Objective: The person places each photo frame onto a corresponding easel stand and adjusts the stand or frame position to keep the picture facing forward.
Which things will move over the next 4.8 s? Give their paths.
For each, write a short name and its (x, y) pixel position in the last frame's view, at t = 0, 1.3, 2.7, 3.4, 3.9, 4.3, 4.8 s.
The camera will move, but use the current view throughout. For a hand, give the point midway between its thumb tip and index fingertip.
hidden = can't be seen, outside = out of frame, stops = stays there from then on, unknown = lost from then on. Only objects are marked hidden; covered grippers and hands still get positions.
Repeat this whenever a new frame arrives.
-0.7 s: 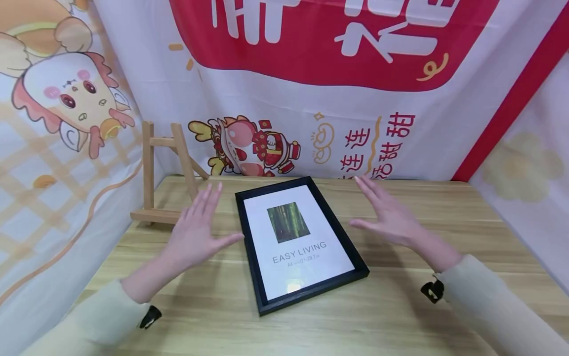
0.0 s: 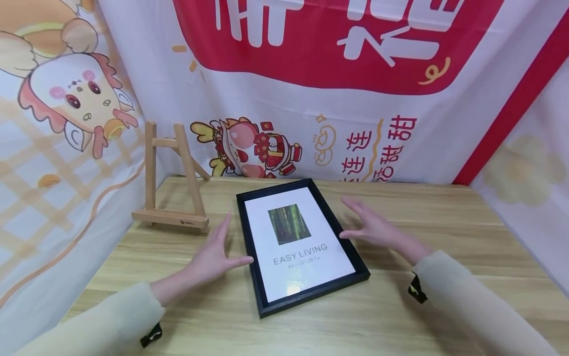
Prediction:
black photo frame with bamboo print: (298, 242) (299, 242) (292, 216) (272, 195) (239, 174) (216, 161) (189, 152)
left hand: (238, 233) (245, 246) (236, 222) (214, 203) (178, 185) (154, 170) (130, 159)
right hand: (336, 215) (331, 227) (334, 207) (323, 194) (296, 181) (270, 172) (243, 166)

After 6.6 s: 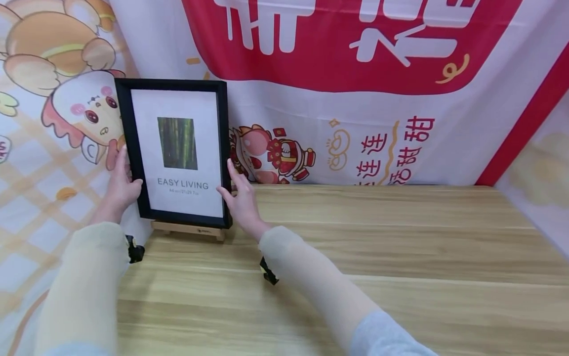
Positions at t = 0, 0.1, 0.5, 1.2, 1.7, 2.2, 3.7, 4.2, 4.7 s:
black photo frame with bamboo print: (178, 156) (177, 158) (177, 158) (177, 158) (179, 157) (189, 160) (249, 165) (275, 167) (305, 163)
small wooden easel stand: (187, 229) (187, 229) (187, 229) (187, 229) (187, 230) (198, 234) (265, 243) (288, 246) (317, 241)
left hand: (129, 162) (129, 164) (131, 164) (140, 193) (142, 199) (150, 204) (209, 219) (231, 222) (258, 218)
right hand: (219, 173) (219, 173) (218, 173) (221, 185) (223, 193) (236, 193) (303, 196) (326, 198) (354, 196)

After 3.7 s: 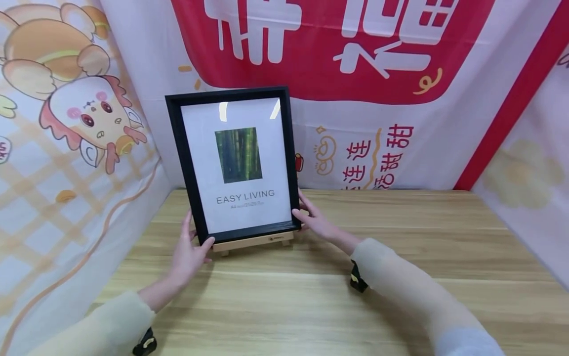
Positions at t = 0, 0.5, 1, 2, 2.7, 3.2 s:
black photo frame with bamboo print: (239, 169) (264, 170) (292, 167) (327, 166) stops
small wooden easel stand: (253, 242) (275, 245) (303, 241) (326, 242) stops
left hand: (198, 222) (221, 225) (247, 220) (274, 212) (277, 219) (280, 220)
right hand: (291, 198) (313, 201) (339, 198) (368, 206) (368, 219) (369, 218)

